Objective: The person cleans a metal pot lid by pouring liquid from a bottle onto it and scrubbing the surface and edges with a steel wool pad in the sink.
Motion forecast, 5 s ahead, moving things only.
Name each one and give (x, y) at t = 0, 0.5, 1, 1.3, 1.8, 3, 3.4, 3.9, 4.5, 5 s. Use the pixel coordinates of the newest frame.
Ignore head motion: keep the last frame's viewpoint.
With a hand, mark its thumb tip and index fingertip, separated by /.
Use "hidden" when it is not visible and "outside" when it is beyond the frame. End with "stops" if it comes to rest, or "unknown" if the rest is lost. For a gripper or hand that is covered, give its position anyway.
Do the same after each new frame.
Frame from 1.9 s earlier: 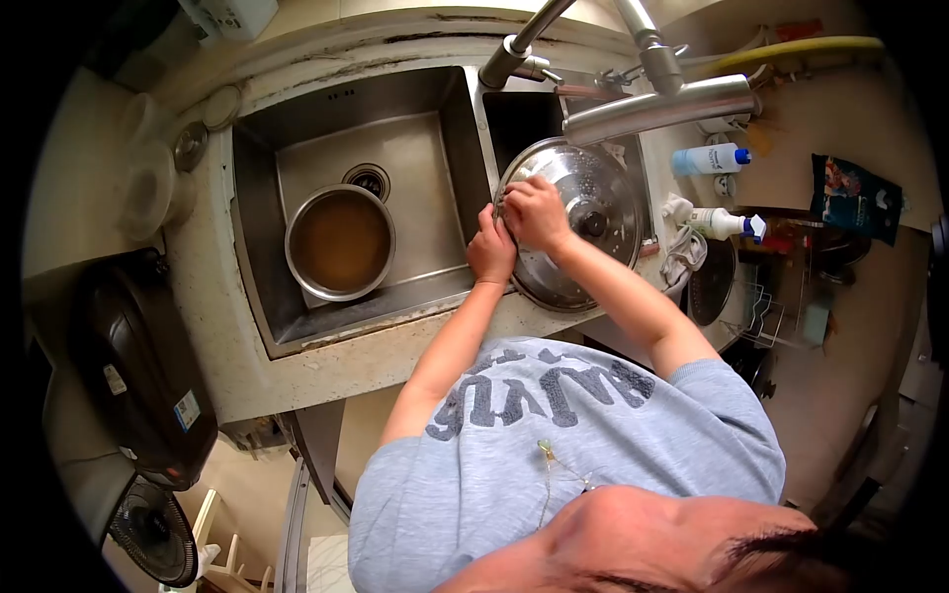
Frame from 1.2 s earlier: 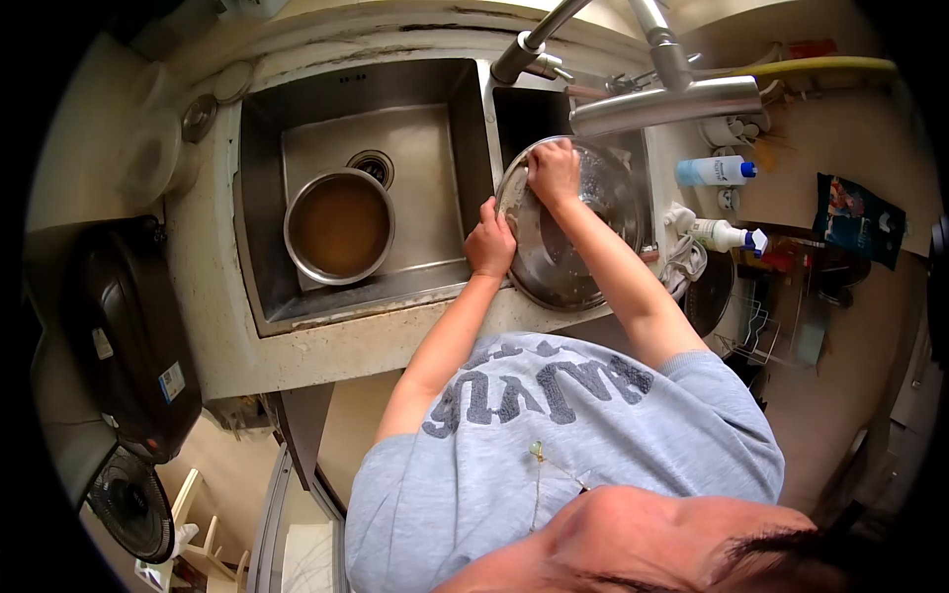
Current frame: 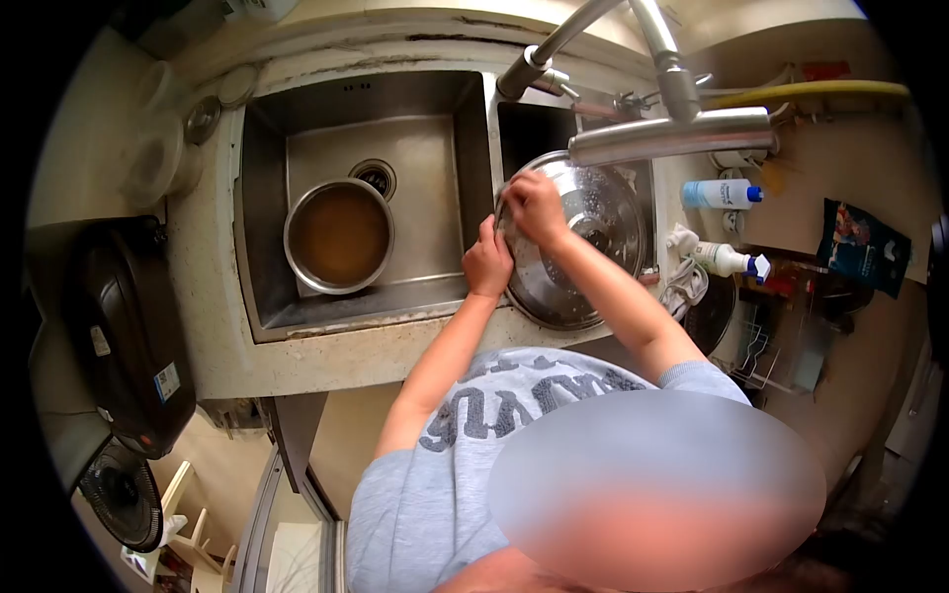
metal pot lid: (572, 240) (572, 240) (573, 242) (573, 240) (571, 243) (572, 247) (574, 253) (584, 254) (591, 252) (596, 253)
steel wool pad: (509, 193) (522, 174) (534, 158) (542, 153) hidden hidden (560, 170) (570, 201) (576, 251) (594, 237)
left hand: (500, 229)/(492, 211) (499, 232)/(491, 215) (499, 232)/(489, 216) (499, 233)/(490, 217) (497, 252)/(492, 232) (497, 253)/(491, 238) (500, 253)/(491, 236) (571, 212)/(576, 186) (563, 257)/(583, 253) (587, 237)/(601, 234)
right hand: (510, 188)/(514, 193) (513, 177)/(519, 183) (530, 162)/(535, 167) (536, 148)/(547, 151) (547, 163)/(548, 165) (558, 166)/(561, 172) (555, 167)/(559, 169) (603, 236)/(603, 234) (607, 245)/(610, 235) (611, 247)/(614, 240)

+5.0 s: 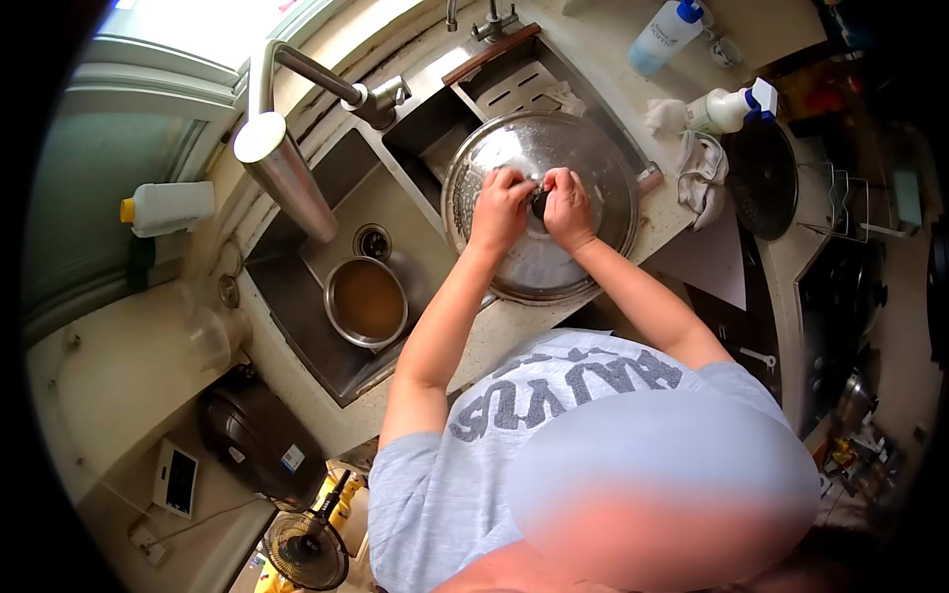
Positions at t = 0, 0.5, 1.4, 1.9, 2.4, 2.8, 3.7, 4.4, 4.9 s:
metal pot lid: (541, 208) (541, 213) (542, 216) (541, 218) (541, 220) (539, 222) (545, 223) (539, 225) (537, 228)
steel wool pad: (528, 194) (525, 195) (513, 189) (502, 191) (512, 154) (468, 234) (467, 196) (486, 266) (499, 174)
left hand: (521, 199)/(532, 187) (517, 207)/(528, 198) (503, 192)/(513, 178) (498, 201)/(508, 186) (504, 164)/(505, 145) (459, 250)/(462, 226) (464, 211)/(467, 191) (482, 284)/(468, 252) (500, 189)/(485, 154)
right hand: (557, 189)/(552, 182) (554, 201)/(549, 195) (548, 201)/(544, 194) (544, 193)/(538, 194) (536, 197)/(534, 198) (525, 212)/(527, 206) (525, 216)/(525, 209) (524, 216)/(523, 209) (515, 219)/(515, 205)

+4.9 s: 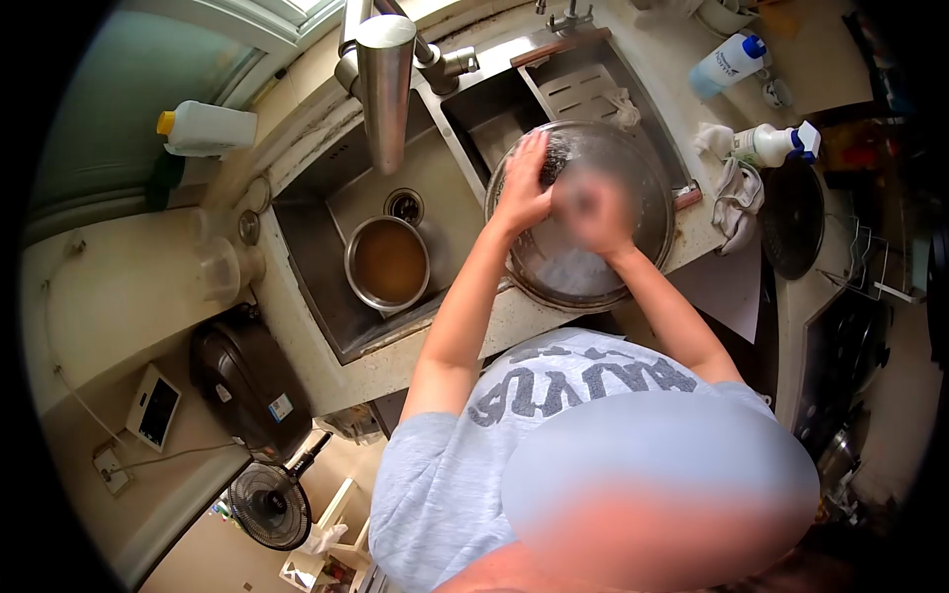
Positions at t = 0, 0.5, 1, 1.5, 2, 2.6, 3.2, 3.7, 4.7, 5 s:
metal pot lid: (581, 216) (574, 212) (565, 209) (562, 207) (560, 207) (557, 209) (554, 205) (549, 207) (554, 203) (559, 203)
steel wool pad: (553, 159) (521, 146) (473, 221) (474, 187) (474, 188) (478, 208) (479, 212) (480, 214) (482, 220) (517, 224)
left hand: (551, 173)/(544, 136) (488, 175)/(480, 169) (479, 218)/(485, 225) (485, 219)/(488, 229) (484, 219)/(488, 230) (482, 219)/(488, 229) (483, 219)/(489, 230) (480, 223)/(485, 233) (483, 225)/(488, 233) (478, 189)/(470, 193)
right hand: (562, 204)/(564, 190) (520, 160)/(514, 137) (474, 224)/(470, 219) (475, 190)/(475, 190) (477, 185)/(479, 185) (478, 206)/(475, 204) (484, 204)/(481, 204) (482, 206)/(482, 208) (483, 217)/(480, 215) (514, 221)/(506, 207)

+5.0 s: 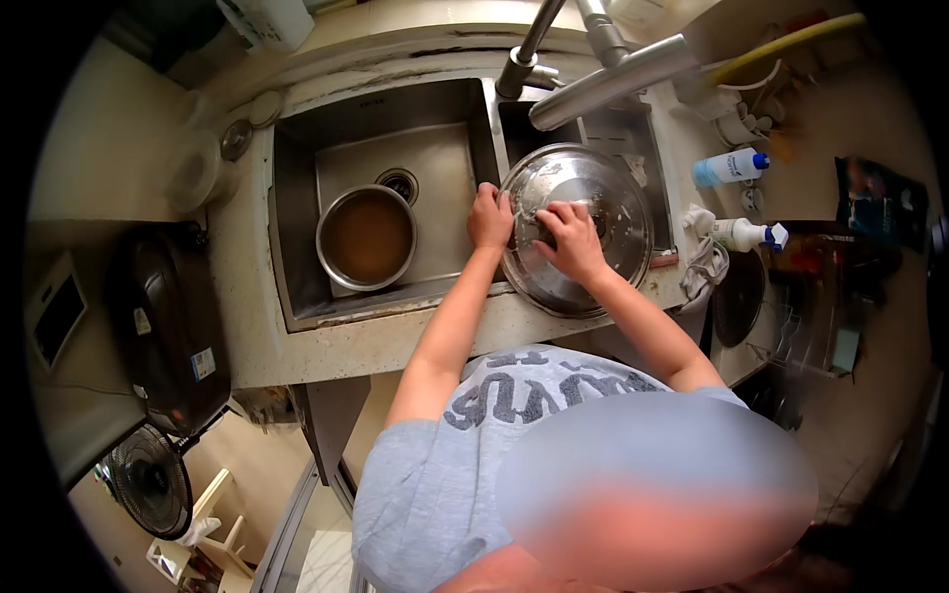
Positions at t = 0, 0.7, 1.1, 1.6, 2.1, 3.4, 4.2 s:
steel wool pad: (544, 234) (531, 167) (529, 171) (526, 176) hidden (522, 165) (524, 166)
left hand: (506, 192)/(495, 194) (509, 217)/(501, 213) stops
right hand: (541, 231)/(541, 216) (534, 165)/(533, 167) (518, 193)/(517, 195) (530, 174)/(529, 174) (534, 163)/(534, 166) (524, 166)/(523, 167) (525, 167)/(523, 167)

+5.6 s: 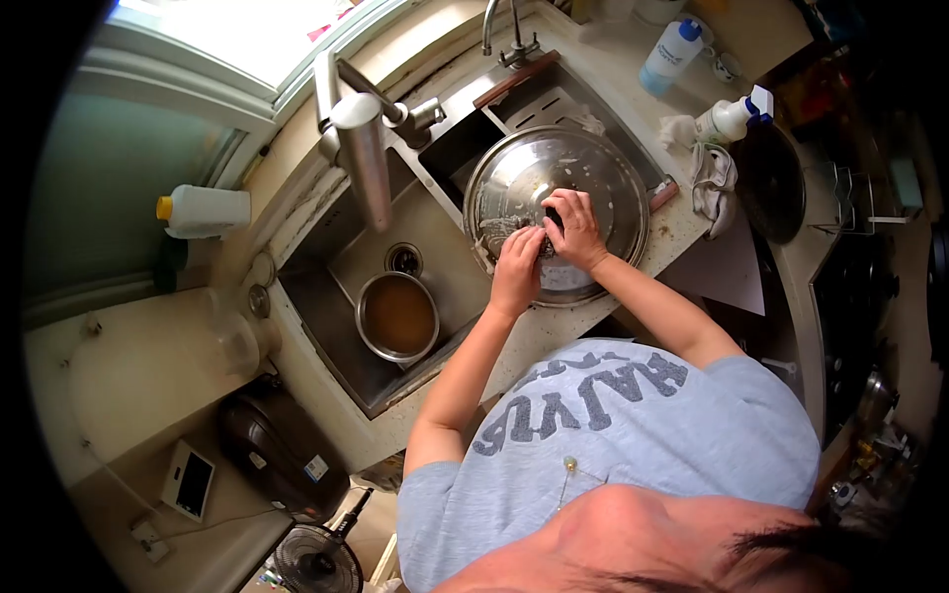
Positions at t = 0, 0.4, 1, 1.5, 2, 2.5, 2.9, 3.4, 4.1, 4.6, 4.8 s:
metal pot lid: (556, 215) (565, 215) (568, 216) (566, 217) (568, 217) (564, 229) (559, 231) stops
steel wool pad: (538, 240) (540, 215) (540, 223) (537, 190) (527, 233) (493, 239) (495, 258) (498, 193) (494, 258) (490, 223) (487, 233)
left hand: (533, 260)/(544, 229) (525, 217)/(536, 198) (526, 234)/(537, 215) (526, 204)/(544, 185) (520, 252)/(529, 221) (488, 251)/(483, 222) (490, 273)/(481, 244) (491, 204)/(485, 185) (490, 271)/(481, 248) (485, 230)/(480, 211) (484, 244)/(478, 220)
right hand: (548, 218)/(548, 202) (550, 221)/(554, 196) (551, 230)/(554, 203) (552, 233)/(554, 206) (553, 233)/(554, 206) (554, 245)/(552, 222) (551, 242)/(546, 223) (548, 233)/(545, 230) (547, 237)/(548, 235) stops

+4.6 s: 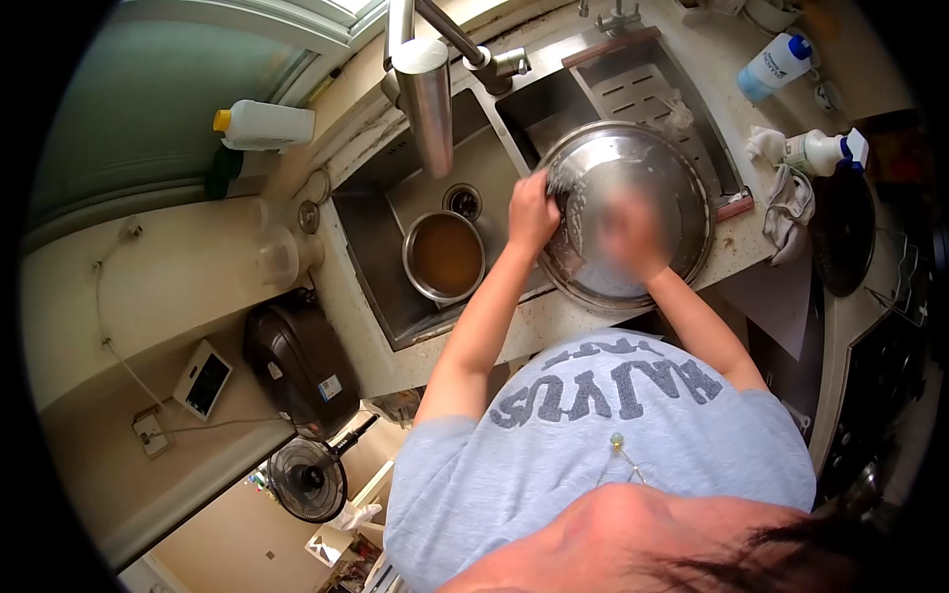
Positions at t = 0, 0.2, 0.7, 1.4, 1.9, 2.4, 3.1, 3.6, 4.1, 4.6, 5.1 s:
steel wool pad: (556, 187) (551, 197) (597, 147) (546, 180) (544, 186) (570, 148) (563, 234) (674, 187) (641, 153) (641, 145) (624, 143)
left hand: (549, 193)/(549, 173) (546, 207)/(544, 182) (585, 152)/(585, 141) (532, 201)/(539, 176) (541, 200)/(542, 182) (567, 153)/(571, 148) (560, 246)/(551, 216) (594, 210)/(572, 176) stops
right hand: (609, 225)/(610, 211) (610, 223)/(611, 209) (612, 223)/(613, 207) (615, 219)/(615, 204) (614, 224)/(615, 208) (614, 224)/(613, 210) (605, 226)/(612, 194) (675, 184)/(681, 170) (629, 154)/(633, 144) (627, 149)/(632, 149) (609, 164)/(613, 160)

